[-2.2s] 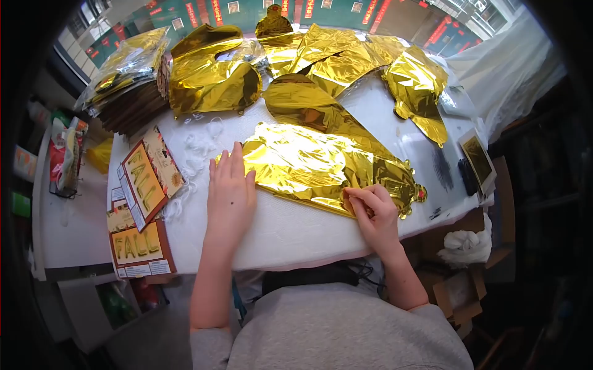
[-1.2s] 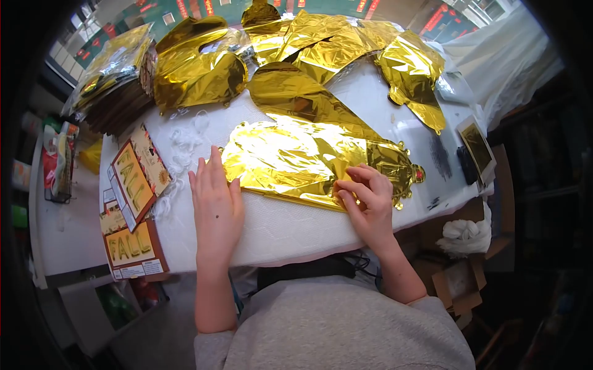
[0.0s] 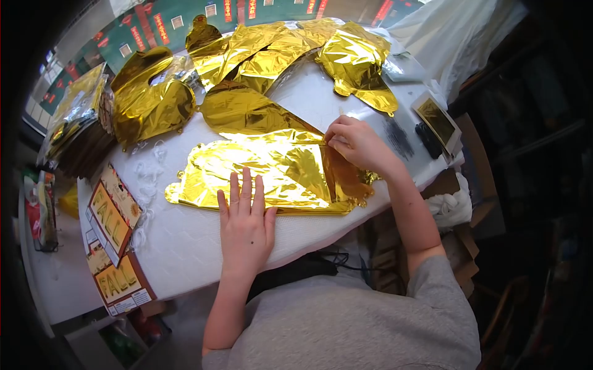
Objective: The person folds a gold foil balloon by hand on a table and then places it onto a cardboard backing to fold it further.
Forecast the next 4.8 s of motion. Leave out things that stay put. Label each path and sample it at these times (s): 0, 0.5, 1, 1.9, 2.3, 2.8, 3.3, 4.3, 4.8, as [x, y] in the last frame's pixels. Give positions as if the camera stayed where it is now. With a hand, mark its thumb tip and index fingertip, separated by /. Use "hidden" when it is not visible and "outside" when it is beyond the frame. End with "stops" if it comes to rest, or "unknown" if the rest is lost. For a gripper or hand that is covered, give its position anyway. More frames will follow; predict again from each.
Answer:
left hand: [271, 208]/[259, 177] [271, 208]/[258, 177] [272, 208]/[253, 177] [209, 206]/[182, 185] [219, 204]/[189, 182] [239, 200]/[226, 174] [272, 234]/[272, 213] [278, 228]/[269, 195] [276, 223]/[264, 190]
right hand: [333, 142]/[331, 140] [335, 155]/[333, 150] [334, 162]/[328, 151] [331, 165]/[328, 154] [332, 165]/[328, 155] [337, 153]/[331, 148] [304, 151]/[302, 148] [306, 161]/[301, 155] [303, 166]/[298, 159]

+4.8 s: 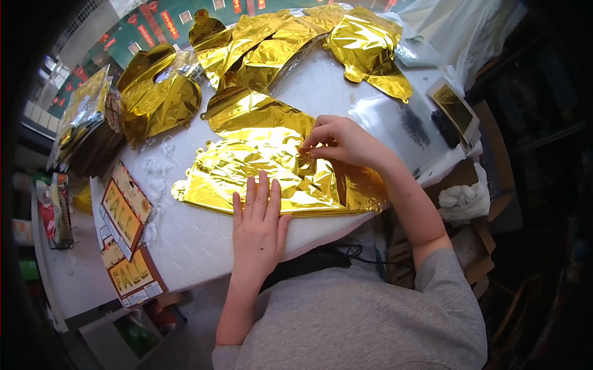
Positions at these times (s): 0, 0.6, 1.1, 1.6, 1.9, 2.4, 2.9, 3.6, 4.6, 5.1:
left hand: [285, 215]/[272, 182] [223, 215]/[192, 192] [275, 240]/[272, 222] [216, 224]/[192, 199] [224, 233]/[201, 208] [271, 237]/[263, 212] [269, 227]/[259, 200] [278, 236]/[258, 199] [283, 242]/[260, 207] [283, 240]/[260, 206]
right hand: [312, 156]/[307, 149] [312, 155]/[305, 149] [311, 155]/[305, 148] [311, 153]/[299, 146] [311, 154]/[299, 148] [310, 159]/[299, 148] [310, 159]/[298, 148] [329, 219]/[322, 178] [280, 264]/[261, 213] [298, 263]/[286, 230]

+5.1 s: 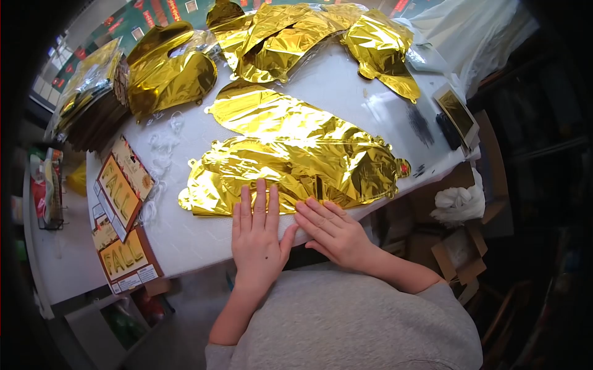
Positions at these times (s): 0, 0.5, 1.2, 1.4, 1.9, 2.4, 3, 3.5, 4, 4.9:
gold foil balloon: [291, 159] [288, 158] [276, 158] [274, 158] [274, 158] [273, 159] [274, 158] [274, 158] [276, 159] [289, 162]
left hand: [292, 225]/[273, 188] [292, 225]/[270, 187] [294, 226]/[271, 188] [294, 225]/[272, 188] [294, 227]/[271, 191] [293, 227]/[267, 192] [293, 229]/[275, 194] [294, 232]/[276, 197] [293, 237]/[275, 197] [295, 247]/[274, 196]
right hand: [306, 250]/[297, 214] [351, 226]/[348, 206] [283, 143]/[288, 137] [282, 141]/[288, 137] [284, 141]/[285, 138] [283, 142]/[282, 139] [282, 144]/[281, 142] [281, 146]/[281, 143] [281, 145]/[281, 143] [332, 254]/[345, 200]

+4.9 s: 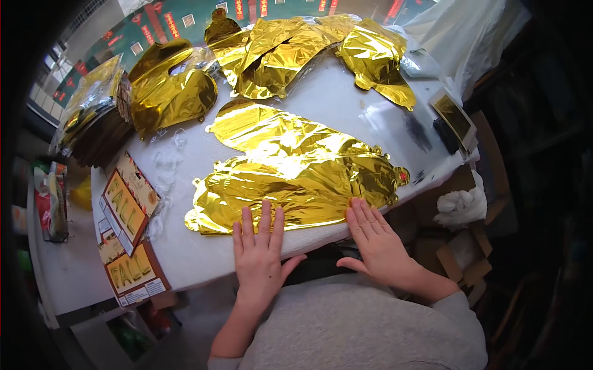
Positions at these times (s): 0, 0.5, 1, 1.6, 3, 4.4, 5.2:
gold foil balloon: [291, 176] [285, 173] [278, 176] [284, 191] [297, 187] [301, 188] [306, 187]
left hand: [300, 258]/[278, 209] [300, 260]/[280, 210] [300, 260]/[279, 210] [299, 259]/[278, 214] [271, 191]/[262, 165] [275, 192]/[261, 161] unknown
right hand: [336, 264]/[347, 210] [295, 130]/[309, 111] [293, 141]/[302, 132] [303, 219]/[283, 195] [298, 222]/[277, 192] [344, 163]/[349, 124] [371, 156]/[368, 139]

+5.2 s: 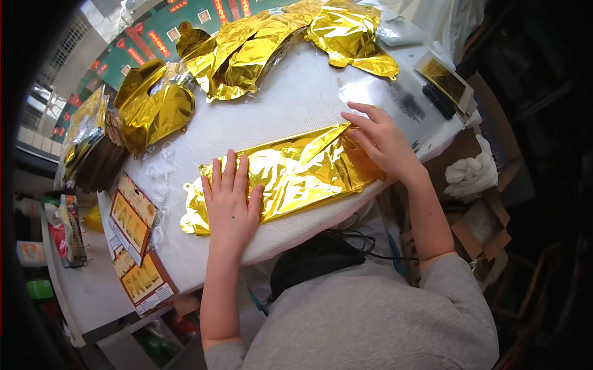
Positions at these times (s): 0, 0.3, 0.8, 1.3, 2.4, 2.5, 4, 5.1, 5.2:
gold foil balloon: [289, 177] [291, 176] [290, 175] [289, 172] [288, 172] [290, 172] [299, 166] stops
right hand: [352, 134]/[345, 117] [358, 143]/[354, 140] [355, 135]/[348, 130] [352, 128]/[345, 122] [321, 134]/[310, 118] [305, 164]/[295, 132] [357, 179]/[346, 162] [343, 179]/[328, 162] [343, 178]/[328, 162]

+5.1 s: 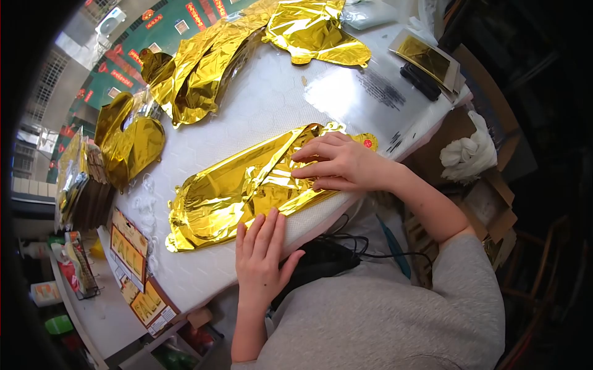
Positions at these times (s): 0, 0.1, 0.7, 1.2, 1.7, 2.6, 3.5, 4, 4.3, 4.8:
gold foil balloon: [269, 183] [269, 182] [262, 182] [269, 182] [261, 187] [240, 202] [242, 202] [256, 196] stops
left hand: [298, 251]/[281, 216] [299, 248]/[278, 211] [303, 248]/[276, 206] [297, 250]/[279, 207] [300, 253]/[276, 206] [277, 271]/[247, 230] [239, 270]/[209, 234] [249, 203]/[247, 180] [251, 210]/[251, 178] [258, 212]/[249, 174]
right hand: [316, 189]/[297, 174] [316, 188]/[297, 174] [318, 187]/[299, 172] [284, 253]/[275, 207] [310, 231]/[318, 180] [298, 235]/[281, 194] [297, 236]/[281, 194] stops

